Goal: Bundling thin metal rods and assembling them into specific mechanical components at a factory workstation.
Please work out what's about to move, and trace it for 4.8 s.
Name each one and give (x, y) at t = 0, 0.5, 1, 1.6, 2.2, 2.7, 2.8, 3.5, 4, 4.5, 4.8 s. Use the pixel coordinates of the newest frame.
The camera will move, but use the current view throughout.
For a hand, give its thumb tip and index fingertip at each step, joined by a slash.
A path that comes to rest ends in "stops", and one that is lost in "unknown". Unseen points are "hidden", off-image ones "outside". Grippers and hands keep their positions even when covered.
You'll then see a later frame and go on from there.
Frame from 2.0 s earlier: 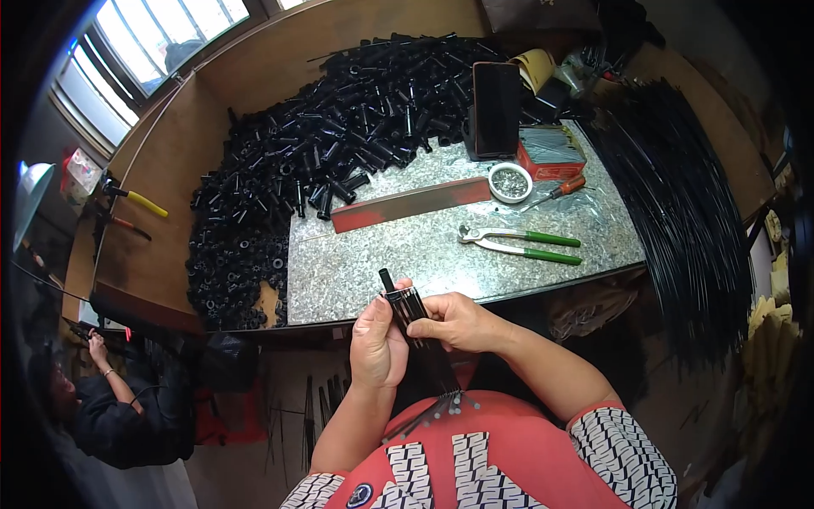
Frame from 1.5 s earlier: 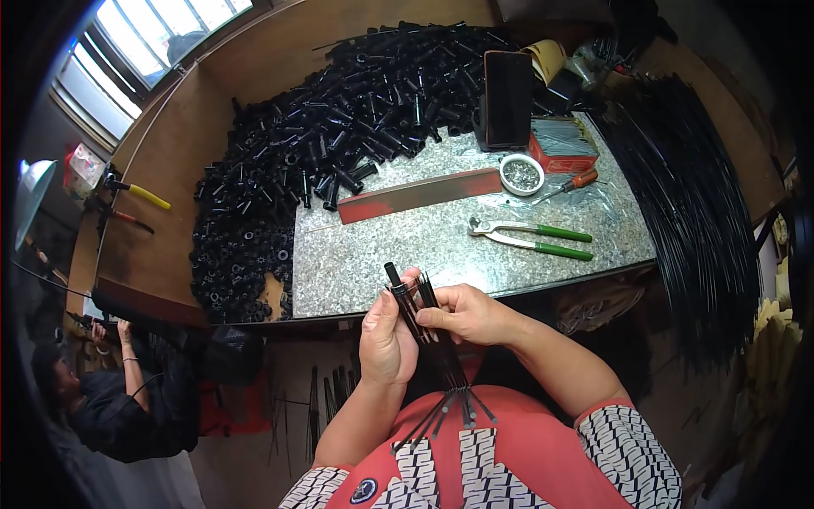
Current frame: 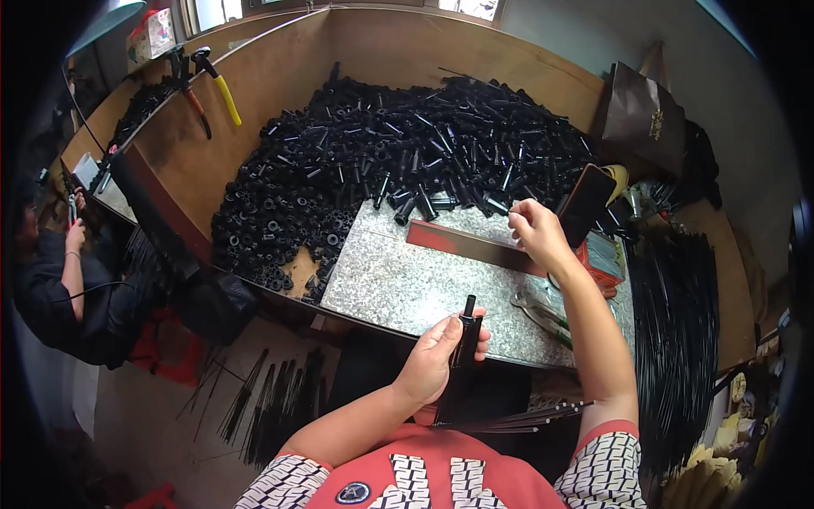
bundle of thin black metal rods: (463, 369) (466, 374) (467, 371) (469, 369) (460, 374) (463, 376) (459, 372) (453, 376) (452, 372) (442, 368) (440, 361)
black plastic runner sleeve: (501, 209) (514, 289) (488, 297) (482, 296) (471, 295) (472, 298) (466, 294) (451, 292) (448, 293) (431, 297) (426, 293)
right hand: (513, 214)/(513, 214) (534, 257)/(530, 270) (486, 291)/(487, 271) (475, 299)/(482, 272) (469, 332)/(475, 293) (471, 337)/(482, 324) (466, 337)/(477, 321) (455, 344)/(453, 352) (456, 339)/(454, 356) (449, 348)/(445, 359) (446, 340)/(446, 352)

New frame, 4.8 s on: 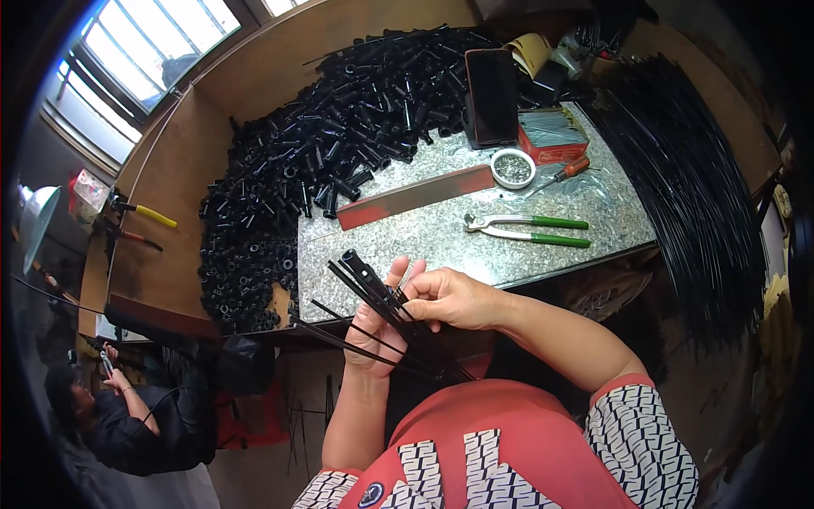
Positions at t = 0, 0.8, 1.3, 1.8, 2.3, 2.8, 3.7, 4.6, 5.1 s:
bundle of thin black metal rods: (407, 331) (350, 304) (331, 313) (323, 330) (317, 331) (311, 327) (306, 337) (278, 348) (309, 343)
black plastic runner sleeve: (362, 275) (348, 267) (331, 274) (323, 298) (326, 308) (297, 303) (295, 321) (290, 344) (322, 338)
left hand: (367, 300)/(400, 265) (345, 312)/(350, 287) (343, 304)/(335, 289) (342, 320)/(327, 304) (337, 337)/(337, 305) (347, 310)/(300, 295) (337, 317)/(314, 316) (330, 331)/(320, 330) (359, 330)/(346, 330)
right hand: (400, 309)/(411, 319) (374, 305)/(388, 310) (359, 313)/(377, 315) (359, 331)/(373, 326) (360, 337)/(371, 334) (339, 328)/(359, 320) (342, 334)/(345, 324) (499, 259)/(505, 234) (535, 250)/(548, 240)

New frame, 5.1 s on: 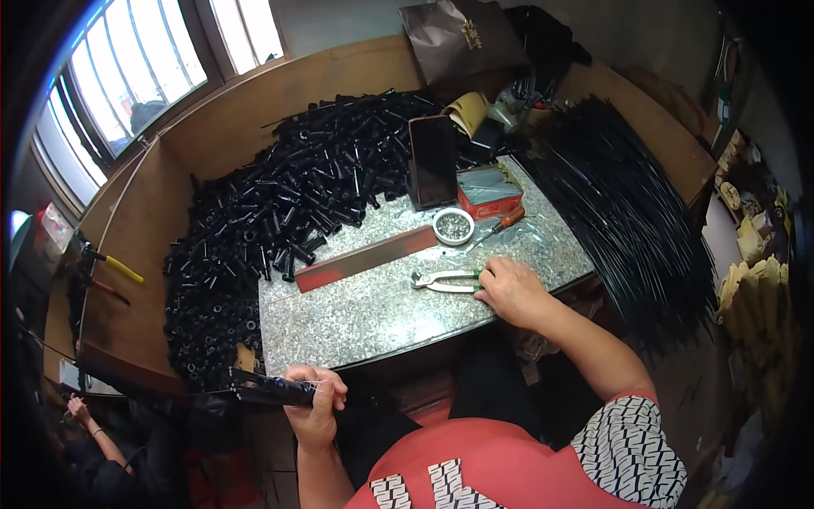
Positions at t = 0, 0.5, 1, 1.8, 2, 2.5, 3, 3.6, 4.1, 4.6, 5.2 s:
bundle of thin black metal rods: (280, 393) (299, 388) (298, 391) (314, 397) (311, 389) (312, 385) (325, 378) (320, 379) (319, 386) (324, 386) (325, 391)
black plastic runner sleeve: (291, 388) (299, 379) (302, 385) (321, 393) (316, 381) (318, 379) (330, 369) (324, 370) (326, 381) (333, 382) (335, 388)
green-handled pincers: (468, 280) (412, 317) (352, 351) (386, 407) (380, 401) (377, 401) (384, 401) (378, 381) (387, 390) (392, 379) (398, 383)
left hand: (325, 378)/(312, 380) (342, 377)/(328, 381) (354, 407)/(318, 367) (357, 423)/(354, 377) (363, 410)/(351, 375) (359, 414)/(353, 374) (367, 410)/(362, 373) (361, 407)/(352, 354) (377, 405)/(344, 358) (374, 419)/(348, 368) (368, 410)/(345, 377)
right hand: (478, 294)/(489, 283) (449, 340)/(460, 326) (413, 324)/(412, 308) (439, 430)/(432, 422) (437, 429)/(430, 411) (438, 421)/(432, 394) (441, 414)/(443, 405) (442, 382)/(418, 358) (424, 402)/(443, 395) (445, 367)/(460, 352) (444, 383)/(456, 361)

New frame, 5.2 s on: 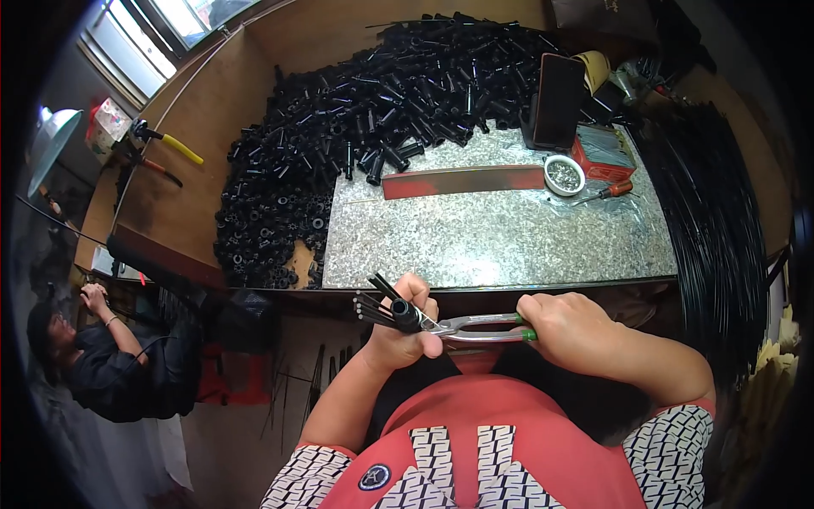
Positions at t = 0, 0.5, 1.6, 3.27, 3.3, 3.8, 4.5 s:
bundle of thin black metal rods: (392, 314) (343, 300) (390, 294) (411, 344) (409, 342) (418, 316) (426, 310)
black plastic runner sleeve: (403, 313) (358, 300) (401, 292) (427, 340) (425, 339) (433, 313) (441, 304)
green-handled pincers: (490, 328) (515, 282) (501, 280) (509, 368) (508, 365) (505, 354) (514, 332)
left hand: (436, 347)/(416, 304) (359, 327)/(383, 302) (444, 331)/(418, 303) (458, 387)/(467, 334) (455, 382)/(463, 328) (451, 367)/(460, 317) (463, 357)/(467, 313)
right hand: (517, 339)/(535, 320) (521, 320)/(537, 294) (540, 265)/(555, 260) (540, 416)/(524, 389) (535, 410)/(524, 374) (531, 377)/(535, 382) (541, 361)/(530, 322)

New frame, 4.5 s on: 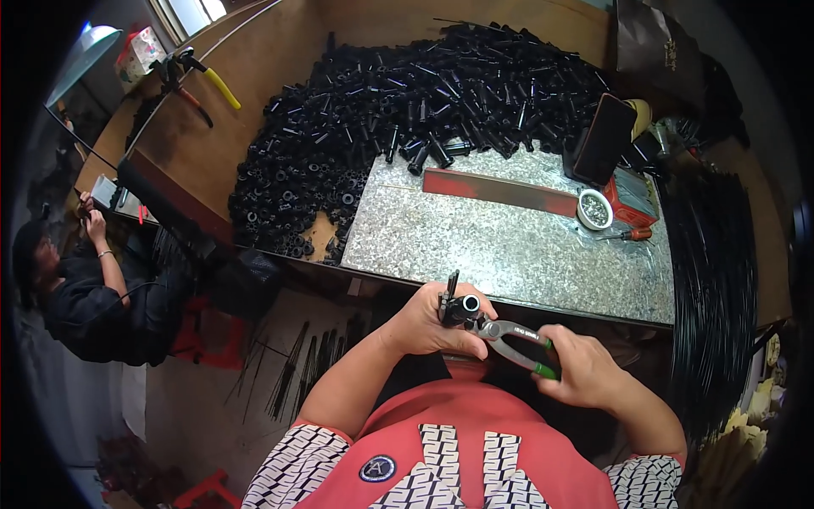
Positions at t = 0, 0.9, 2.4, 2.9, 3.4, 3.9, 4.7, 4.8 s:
bundle of thin black metal rods: (452, 309) (435, 301) (433, 312) (432, 310) (439, 315) (475, 339) (433, 318) (429, 315)
black plastic runner sleeve: (468, 307) (447, 296) (446, 311) (445, 307) (451, 314) (492, 335) (446, 315) (441, 312)
green-handled pincers: (524, 347) (507, 340) (580, 196) (582, 189) (628, 185) (571, 245) (529, 282) (534, 288)
left hand: (481, 363)/(490, 320) (475, 351)/(477, 306) (481, 347)/(473, 287) (482, 344)/(471, 284) (485, 351)/(479, 285) (513, 370)/(499, 277) (487, 349)/(470, 273) (482, 347)/(466, 269)
right hand: (544, 379)/(542, 340) (516, 363)/(515, 342) (603, 218)/(606, 214) (602, 211)/(607, 208) (602, 203)/(599, 216) (519, 270)/(511, 278) (494, 299)/(496, 295) (485, 310)/(484, 308)

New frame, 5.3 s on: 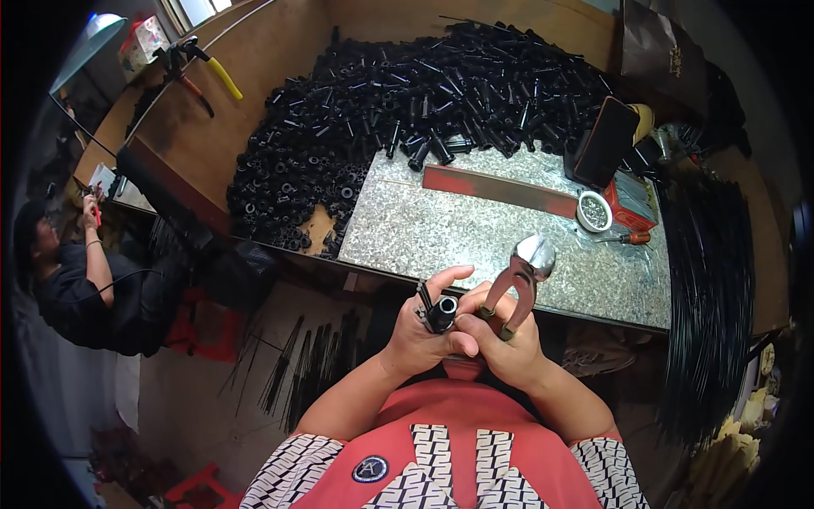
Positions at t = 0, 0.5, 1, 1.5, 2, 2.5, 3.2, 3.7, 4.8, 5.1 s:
bundle of thin black metal rods: (431, 314) (424, 312) (405, 311) (357, 299) (379, 297) (395, 305) (388, 309) (378, 298) (594, 320) (628, 327)
black plastic runner sleeve: (444, 310) (437, 308) (415, 307) (361, 296) (389, 296) (404, 301) (397, 309) (385, 297) (422, 303) hidden
green-handled pincers: (511, 295) (507, 300) (472, 306) (455, 314) (468, 329) (480, 331) (484, 343) (484, 323) (560, 262) (560, 262)
left hand: (470, 352)/(466, 270) (463, 351)/(458, 268) (443, 350)/(449, 268) (387, 338)/(413, 267) (416, 342)/(446, 291) (447, 349)/(452, 294) (445, 360)/(446, 307) (405, 329)/(431, 284) (500, 351)/(506, 364) (518, 393)/(518, 372)
right hand: (462, 322)/(460, 316) (458, 321)/(454, 316) (435, 328)/(444, 317) (474, 347)/(468, 294) (509, 347)/(487, 303) (525, 345)/(498, 300) (523, 365)/(501, 319) (515, 359)/(502, 302) (645, 325)/(623, 314) (621, 328)/(610, 323)

